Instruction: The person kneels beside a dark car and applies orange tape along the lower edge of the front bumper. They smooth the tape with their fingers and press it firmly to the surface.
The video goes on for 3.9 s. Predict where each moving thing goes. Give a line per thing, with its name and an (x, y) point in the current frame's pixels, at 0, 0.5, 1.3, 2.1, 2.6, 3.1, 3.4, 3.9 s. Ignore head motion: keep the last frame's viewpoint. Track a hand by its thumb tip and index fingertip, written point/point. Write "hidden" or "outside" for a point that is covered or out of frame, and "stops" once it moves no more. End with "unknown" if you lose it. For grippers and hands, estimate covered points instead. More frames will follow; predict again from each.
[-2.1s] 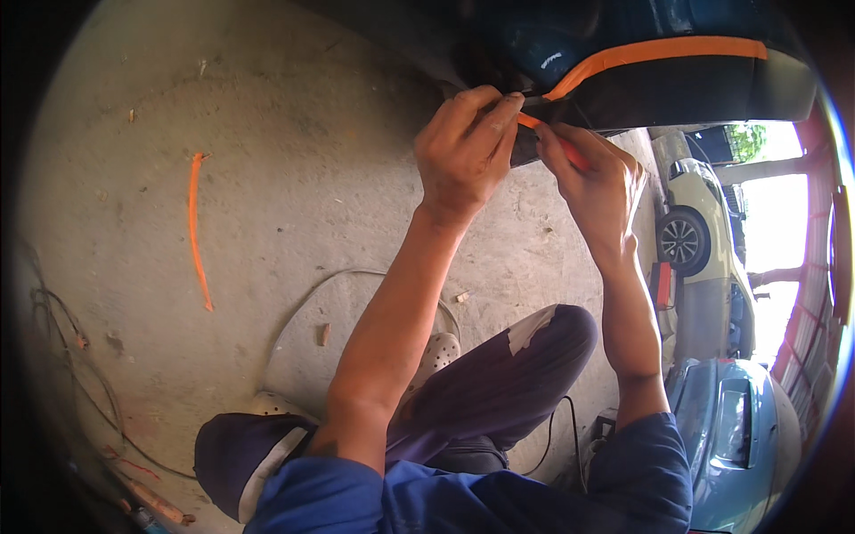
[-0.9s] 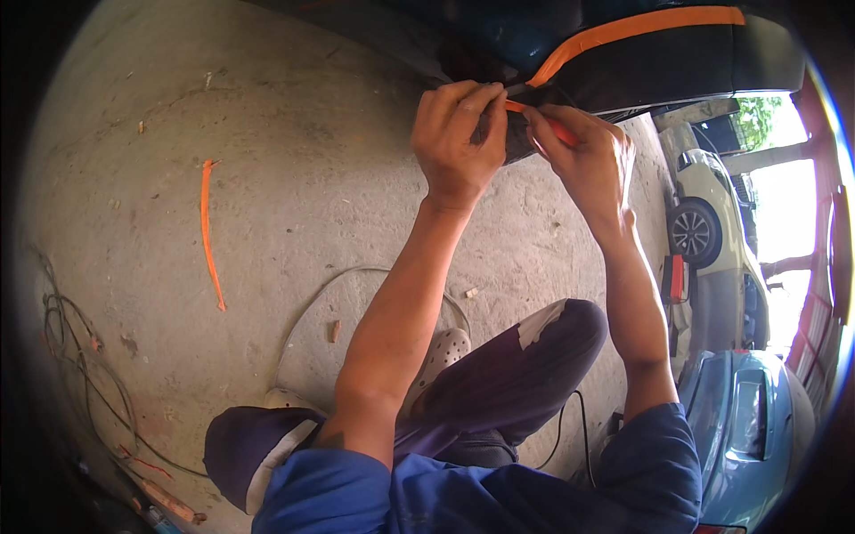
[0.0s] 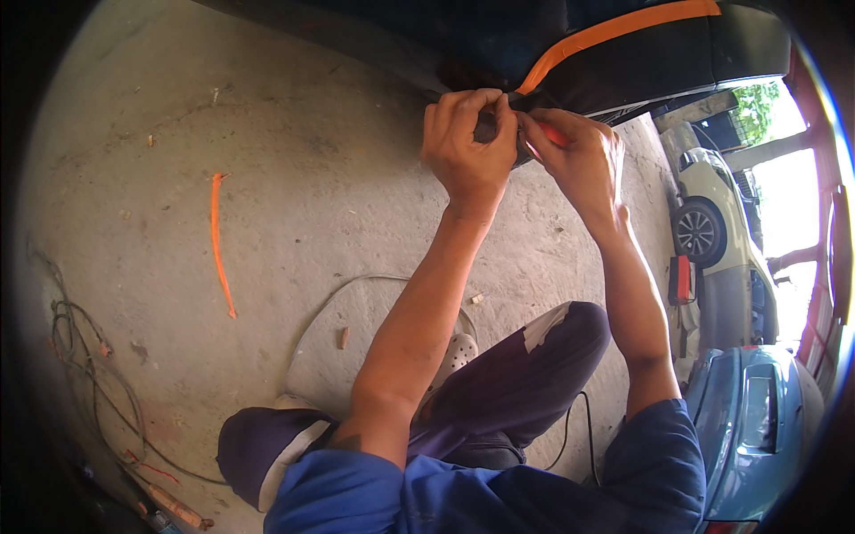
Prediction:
roll of orange tape: (550, 139) (550, 141) (545, 140) (546, 143) (540, 147) (536, 147) stops
short strip of orange tape: hidden hidden (510, 117) (502, 117) (498, 118) (496, 116) (495, 116) (490, 112)
left hand: (501, 102)/(498, 95) (500, 99)/(498, 95) (493, 104)/(488, 96) (494, 100)/(496, 95) (485, 97)/(459, 98) (486, 92)/(463, 99) (487, 87)/(459, 99) (481, 91)/(462, 88)
right hand: (526, 124)/(531, 119) (525, 126)/(530, 121) (522, 126)/(529, 122) (525, 130)/(528, 123) (517, 130)/(521, 126) (514, 129)/(517, 125) (511, 129)/(515, 127) (510, 124)/(515, 119)

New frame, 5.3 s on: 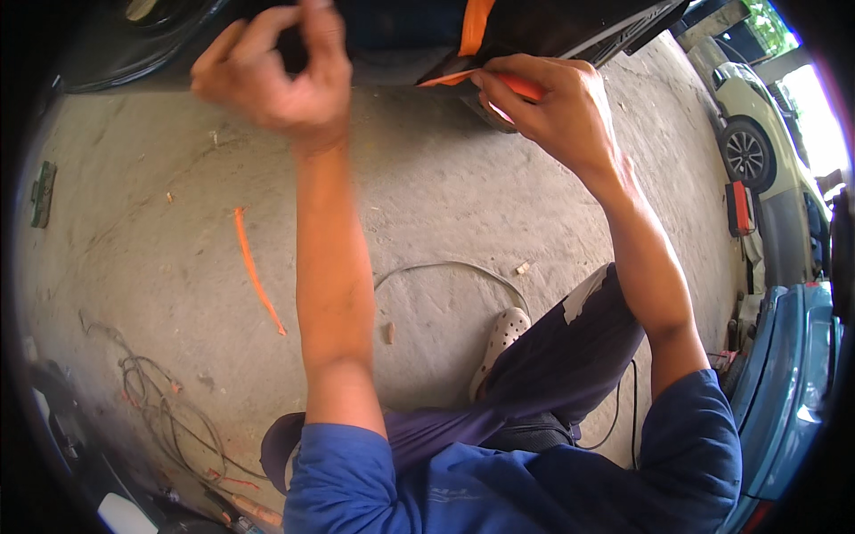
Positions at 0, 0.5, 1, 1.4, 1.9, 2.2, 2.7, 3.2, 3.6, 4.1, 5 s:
roll of orange tape: (517, 96) (516, 92) (518, 95) (520, 96) (519, 95) (522, 95) (524, 95) (529, 70) (538, 70) (561, 106) (523, 80)
short strip of orange tape: (448, 79) (459, 76) hidden hidden hidden hidden (447, 79) (456, 72) (461, 71) (473, 101) (451, 76)
left hand: outside/(293, 18) (442, 74)/(439, 62) (462, 70)/(450, 66) (459, 67)/(449, 63) (460, 59)/(459, 60) (469, 43)/(469, 43) (272, 147)/(299, 148) (428, 87)/(422, 86) (431, 84)/(425, 85) (428, 87)/(425, 84) (420, 81)/(421, 76)
right hand: (483, 81)/(485, 71) (481, 81)/(486, 70) (484, 86)/(488, 75) (486, 86)/(488, 72) (485, 84)/(488, 70) (486, 86)/(490, 73) (486, 86)/(491, 78) (496, 58)/(503, 49) (503, 60)/(510, 55) (521, 87)/(543, 92) (481, 70)/(488, 60)

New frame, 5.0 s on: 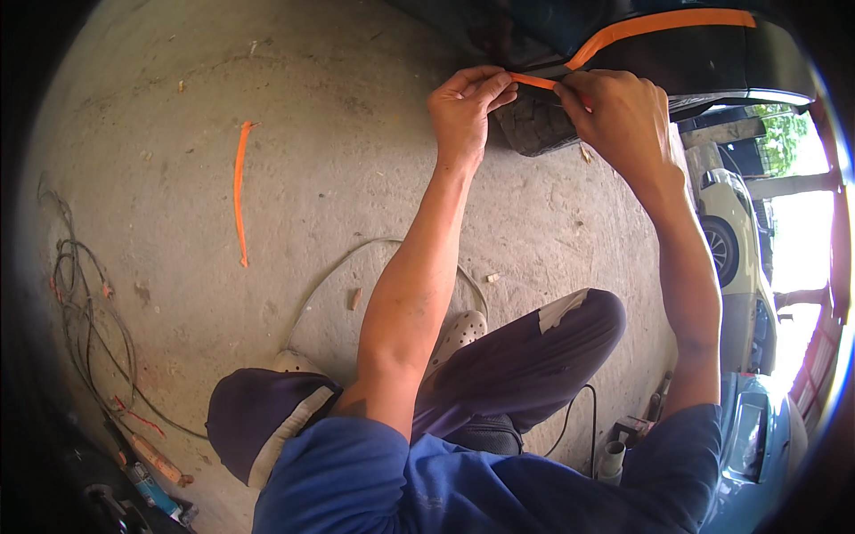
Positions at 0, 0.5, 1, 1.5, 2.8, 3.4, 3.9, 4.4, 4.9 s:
roll of orange tape: (589, 108) (590, 109) (589, 108) (588, 113) (593, 121) (596, 98) (592, 111) (597, 99) (599, 90)

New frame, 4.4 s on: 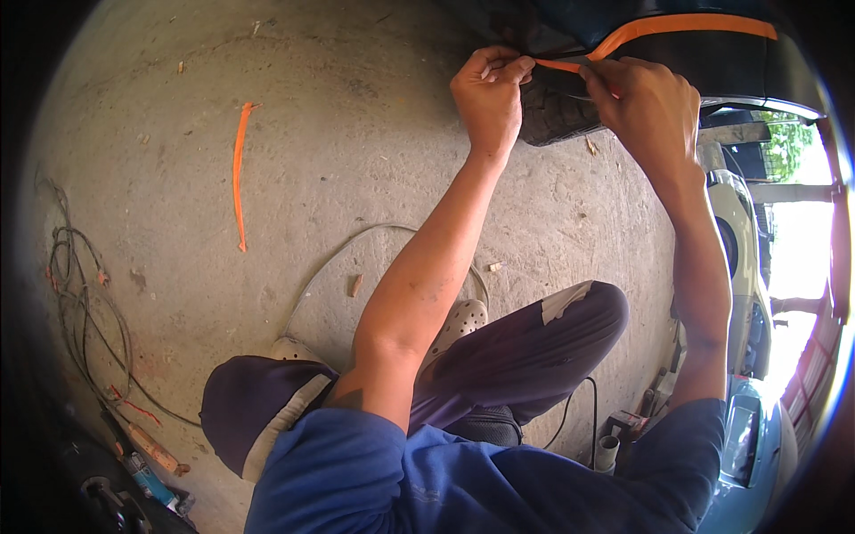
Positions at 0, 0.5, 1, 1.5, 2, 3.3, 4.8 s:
roll of orange tape: (615, 93) (616, 84) (610, 92) (611, 78) (612, 80) (609, 92) (617, 73)
left hand: (526, 58)/(522, 55) (530, 62)/(521, 57) (536, 61)/(521, 56) (535, 61)/(521, 57) (549, 59)/(522, 53) (560, 64)/(521, 54) (552, 68)/(516, 65)
right hand: (591, 71)/(593, 66) (588, 68)/(598, 66) (589, 68)/(595, 69) (591, 58)/(598, 59) (591, 61)/(597, 60) (595, 78)/(593, 70) (597, 56)/(608, 58)

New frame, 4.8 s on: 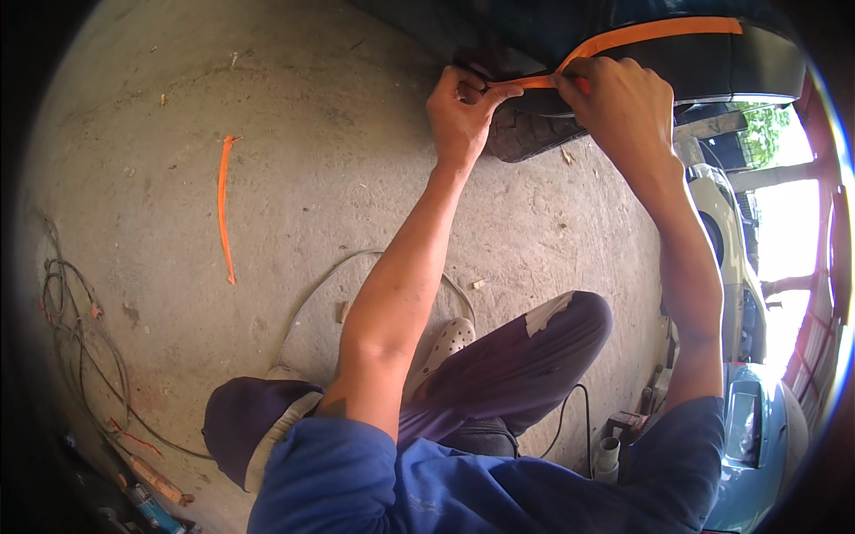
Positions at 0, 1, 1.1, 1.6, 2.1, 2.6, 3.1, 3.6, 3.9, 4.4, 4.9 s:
roll of orange tape: (583, 88) (584, 104) (580, 104) (575, 129) (589, 101) (589, 90) (588, 89) (584, 117) (590, 110) (591, 98) (591, 91)
left hand: (520, 88)/(485, 88) (498, 91)/(496, 95) (495, 85)/(496, 89) (495, 82)/(495, 85) (490, 84)/(495, 87) (497, 85)/(495, 91) (510, 84)/(500, 93) (507, 85)/(501, 93) (501, 87)/(501, 91) (503, 87)/(503, 92) (517, 85)/(506, 95)
right hand: (562, 74)/(573, 74) (561, 90)/(571, 92) (557, 91)/(567, 92) (555, 111)/(571, 117) (566, 87)/(575, 86) (566, 81)/(575, 78) (567, 78)/(576, 74) (560, 101)/(566, 100) (565, 98)/(573, 93) (563, 87)/(576, 84) (563, 82)/(575, 79)

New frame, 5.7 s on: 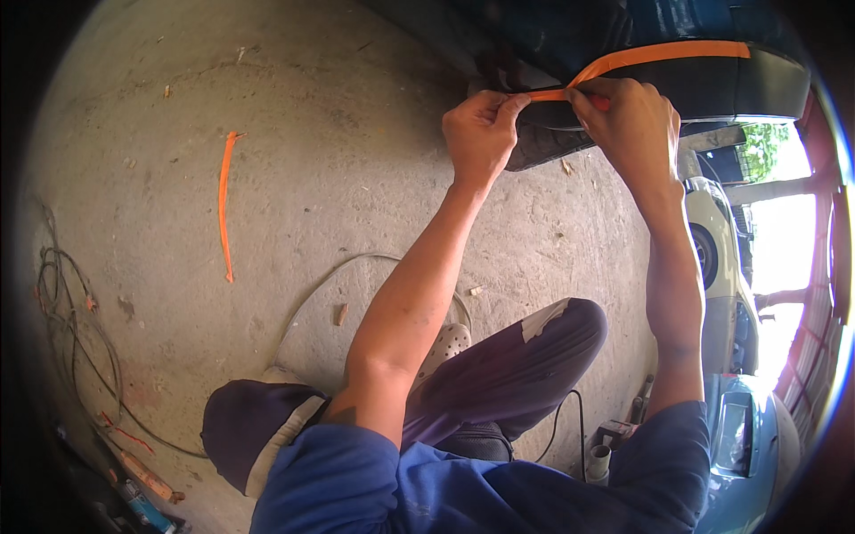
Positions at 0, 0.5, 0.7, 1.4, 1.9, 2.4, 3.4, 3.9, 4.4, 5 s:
roll of orange tape: (598, 104) (597, 107) (596, 113) (598, 109) (598, 108) (598, 110) (613, 110) (618, 144) (616, 198) (522, 162)
short strip of orange tape: (545, 95) (540, 97) (546, 97) (549, 96) (549, 94) (549, 94) (570, 95) hidden hidden (532, 96)
left hand: (523, 100)/(517, 107) (533, 100)/(518, 118) (533, 97)/(525, 113) (536, 93)/(532, 108) (536, 93)/(531, 109) (539, 97)/(531, 113) (569, 94)/(547, 116) (578, 95)/(567, 123) (593, 105)/(564, 135) (517, 103)/(506, 114)
right hand: (571, 92)/(585, 90) (571, 96)/(581, 93) (573, 103)/(580, 98) (576, 97)/(584, 91) (576, 92)/(582, 91) (575, 93)/(583, 91) (599, 96)/(605, 93) (598, 92)/(595, 95) (618, 158)/(605, 161) (535, 154)/(525, 129)

